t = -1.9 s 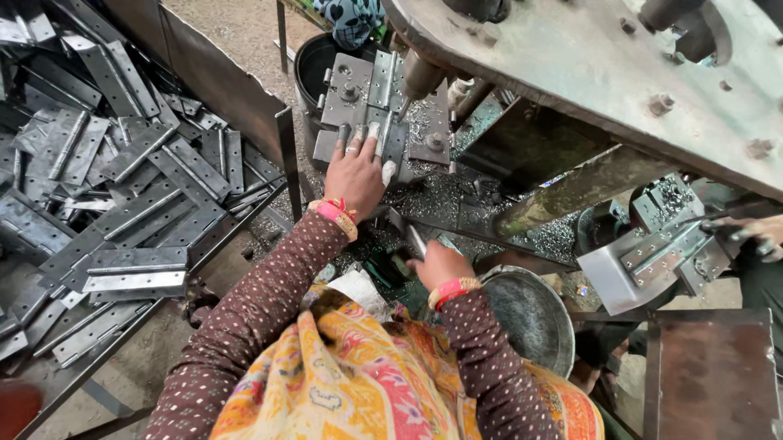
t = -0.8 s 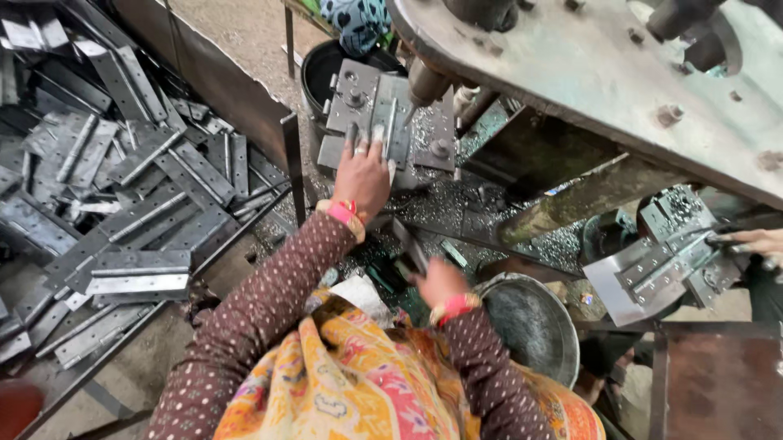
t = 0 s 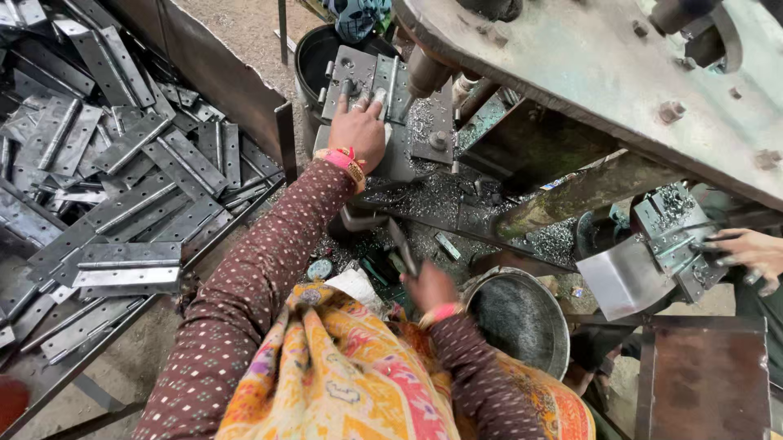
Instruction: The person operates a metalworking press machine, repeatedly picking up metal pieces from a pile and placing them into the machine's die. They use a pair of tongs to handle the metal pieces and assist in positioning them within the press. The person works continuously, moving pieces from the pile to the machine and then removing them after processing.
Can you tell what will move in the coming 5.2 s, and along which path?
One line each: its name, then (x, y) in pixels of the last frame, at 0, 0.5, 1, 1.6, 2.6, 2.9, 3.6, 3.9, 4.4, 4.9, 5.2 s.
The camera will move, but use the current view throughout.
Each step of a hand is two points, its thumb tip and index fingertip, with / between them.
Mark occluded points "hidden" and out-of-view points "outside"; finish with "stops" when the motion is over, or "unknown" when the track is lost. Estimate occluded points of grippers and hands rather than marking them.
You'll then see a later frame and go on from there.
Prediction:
metal feed lever handle: (404, 251) (412, 238) (411, 237) (412, 237) (400, 254) (411, 245) (408, 250) (413, 240) (428, 254) (438, 256) (435, 258)
steel hinge: (390, 89) (385, 144) (385, 133) (383, 147) (382, 119) (387, 108) (386, 94) (379, 87) (395, 90) stops
steel hinge: (128, 268) (128, 268) (128, 268) (128, 268) (128, 268) (128, 268) (128, 268) (128, 268) (128, 268) (160, 278) (231, 165)
left hand: (377, 134)/(372, 135) (382, 194)/(381, 183) (397, 161)/(390, 149) (379, 180)/(370, 159) (374, 172)/(372, 158) (380, 149)/(376, 142) (375, 136)/(371, 131) (373, 139)/(370, 135) (290, 245)/(281, 221) (154, 262)/(154, 252) (232, 186)/(229, 173)
right hand: (401, 278)/(420, 279) (422, 236)/(441, 232) (427, 235)/(446, 231) (404, 260)/(431, 249) (398, 287)/(418, 280) (410, 272)/(431, 263) (407, 273)/(425, 269) (409, 270)/(431, 265) (419, 276)/(441, 273) (431, 274)/(457, 279) (426, 276)/(450, 276)

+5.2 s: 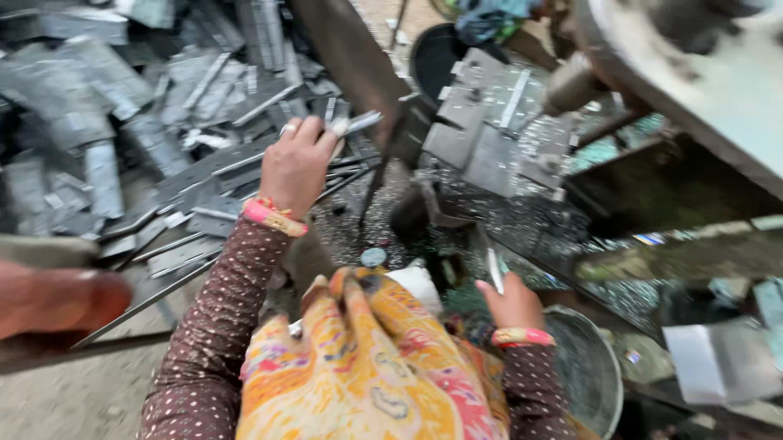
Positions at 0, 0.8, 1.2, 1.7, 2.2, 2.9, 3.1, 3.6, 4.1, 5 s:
metal feed lever handle: (493, 266) (477, 252) (478, 250) (463, 261) (460, 268) (469, 261) (475, 254) (485, 247) (493, 249) (486, 249)
steel hinge: (343, 130) (482, 148) (485, 142) (488, 140) (492, 135) (489, 122) (491, 102) (487, 130) (496, 157) (473, 160)
left hand: (335, 149)/(335, 137) (470, 178)/(466, 160) (467, 182)/(464, 164) (466, 181)/(464, 164) (470, 167)/(468, 154) (466, 160)/(461, 155) (471, 140)/(464, 139) (469, 176)/(465, 171) (502, 175)/(497, 165) (463, 191)/(464, 169)
right hand: (480, 282)/(503, 288) (471, 276)/(493, 280) (466, 273)/(491, 274) (455, 285)/(475, 288) (452, 289)/(472, 295) (458, 281)/(483, 284) (462, 276)/(486, 278) (495, 249)/(515, 249) (515, 246)/(543, 244) (482, 250)/(509, 243)

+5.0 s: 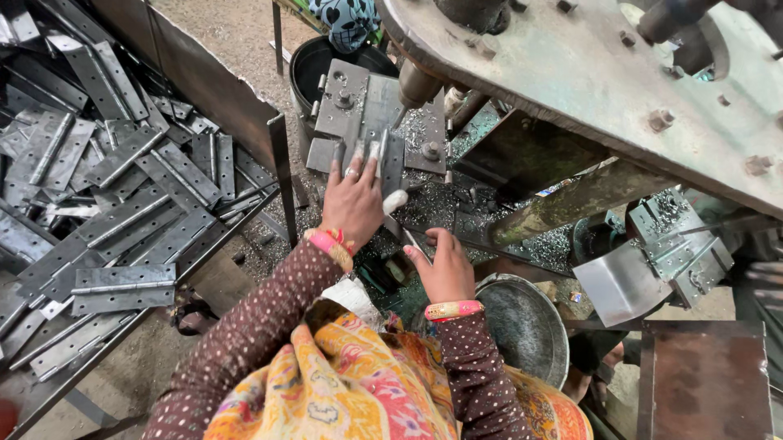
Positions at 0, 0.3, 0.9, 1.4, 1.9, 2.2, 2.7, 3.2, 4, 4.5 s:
metal feed lever handle: (412, 243) (400, 264) (398, 262) (408, 249) (414, 247) (412, 262) (429, 258) (426, 258) (418, 259) (415, 249)
steel hinge: (380, 160) (384, 143) (381, 125) (385, 111) (386, 102) (387, 100) stops
steel hinge: (124, 288) (124, 288) (124, 288) (124, 288) (124, 288) (124, 288) (110, 302) (127, 290) (378, 159) (383, 175)
left hand: (377, 193)/(373, 172) (384, 178)/(375, 158) (376, 164)/(370, 155) (381, 157)/(376, 150) (375, 141)/(372, 141) (378, 174)/(380, 170) (171, 308)/(153, 271) (159, 304)/(161, 275) (362, 185)/(361, 166) (403, 209)/(378, 193)
right hand: (408, 245)/(433, 232) (397, 283)/(419, 276) (395, 285)/(415, 282) (404, 270)/(427, 267) (409, 271)/(434, 266) (411, 289)/(430, 290) (423, 281)/(448, 285) (421, 280)/(447, 286) (416, 284)/(437, 281) (409, 273)/(435, 268)

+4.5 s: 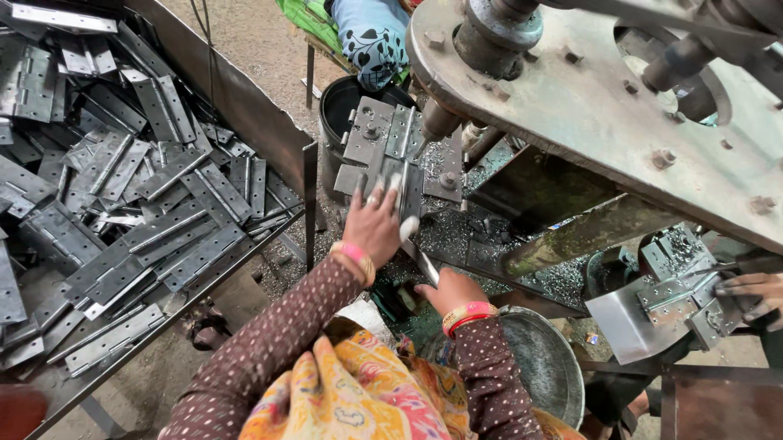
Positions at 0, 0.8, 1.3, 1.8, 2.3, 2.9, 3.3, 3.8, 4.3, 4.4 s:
steel hinge: (400, 189) (406, 149) (404, 159) (401, 149) (405, 138) (409, 129) (403, 189) (347, 167) (403, 179) (406, 173)
left hand: (415, 224)/(392, 209) (402, 181)/(395, 163) (401, 194)/(390, 187) (390, 190)/(387, 187) (394, 182)/(391, 178) (397, 165)/(392, 164) (393, 217)/(394, 201) (393, 177)/(390, 157) (413, 207)/(392, 179) (411, 202)/(393, 181)
right hand: (419, 287)/(444, 285) (420, 296)/(439, 292) (419, 280)/(443, 277) (415, 288)/(439, 286) (411, 293)/(435, 290) (421, 285)/(441, 290) (439, 257)/(462, 250) (436, 260)/(459, 252) (419, 285)/(443, 277) (419, 286)/(442, 279)

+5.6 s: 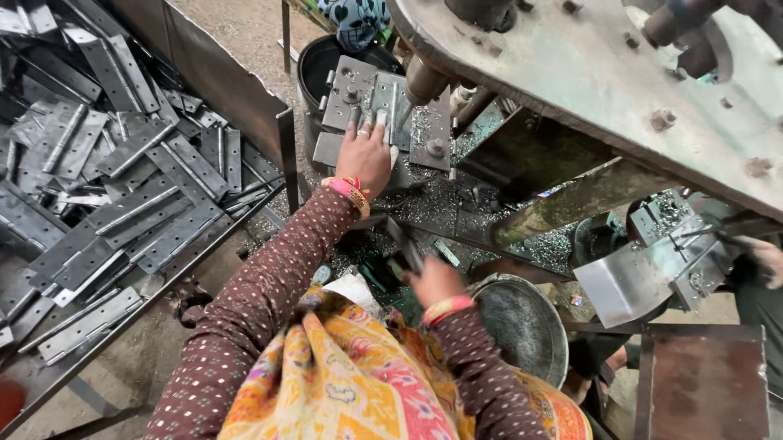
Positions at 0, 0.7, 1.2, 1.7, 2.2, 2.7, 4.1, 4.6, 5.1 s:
metal feed lever handle: (407, 249) (410, 265) (432, 264) (431, 265) (413, 259) (422, 253) (403, 265) (408, 262) (402, 267)
steel hinge: (390, 112) (402, 101) (399, 103) (399, 103) (399, 103) (399, 103) hidden hidden hidden
steel hinge: (179, 236) (179, 236) (161, 254) (192, 237) (377, 153) (392, 151) (394, 120) (394, 108) (393, 103)
left hand: (384, 155)/(378, 148) (396, 150)/(390, 148) (215, 238)/(197, 213) (207, 251)/(212, 236) (398, 195)/(378, 160) (386, 182)/(383, 165) (384, 167)/(380, 164) (381, 141)/(376, 141) (378, 136)/(376, 133)
right hand: (403, 275)/(424, 271) (410, 286)/(428, 289) (425, 284)/(449, 287) (421, 283)/(442, 283) (411, 283)/(431, 281) (414, 272)/(440, 276) (401, 289)/(420, 292) (406, 285)/(426, 286) (399, 287)/(417, 287)

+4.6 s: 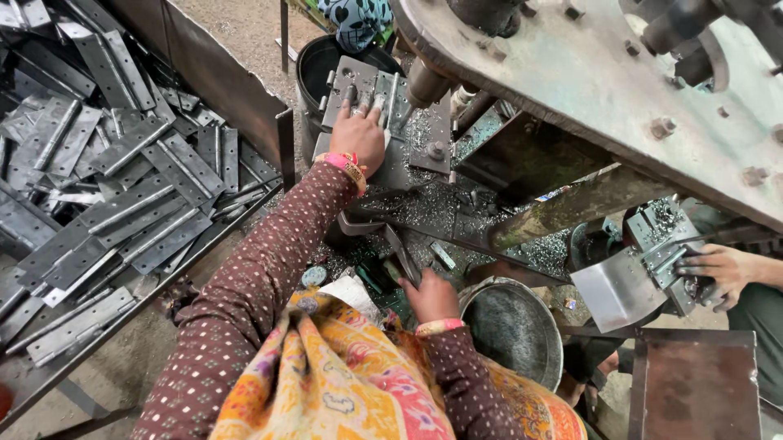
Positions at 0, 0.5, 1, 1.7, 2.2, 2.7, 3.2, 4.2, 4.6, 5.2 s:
metal feed lever handle: (404, 258) (398, 263) (416, 246) (416, 248) (407, 247) (399, 260) (411, 252) (414, 247) (413, 259) (429, 262)
steel hinge: (390, 101) (389, 97) (389, 156) (366, 156) (379, 170) (389, 148) (386, 130) (392, 106) (397, 93) (407, 98)
left hand: (377, 135)/(372, 135) (374, 130)/(372, 127) (384, 203)/(379, 189) (387, 172)/(378, 146) (373, 199)/(363, 178) (383, 184)/(378, 167) (379, 165)/(373, 159) (381, 162)/(377, 161) (384, 172)/(378, 168) (152, 218)/(117, 186)
right hand: (401, 280)/(422, 282) (395, 283)/(413, 283) (429, 237)/(447, 234) (430, 238)/(450, 234) (402, 278)/(428, 264) (396, 286)/(416, 284) (407, 275)/(427, 274) (407, 272)/(434, 272) (412, 289)/(429, 294) (422, 282)/(445, 289)

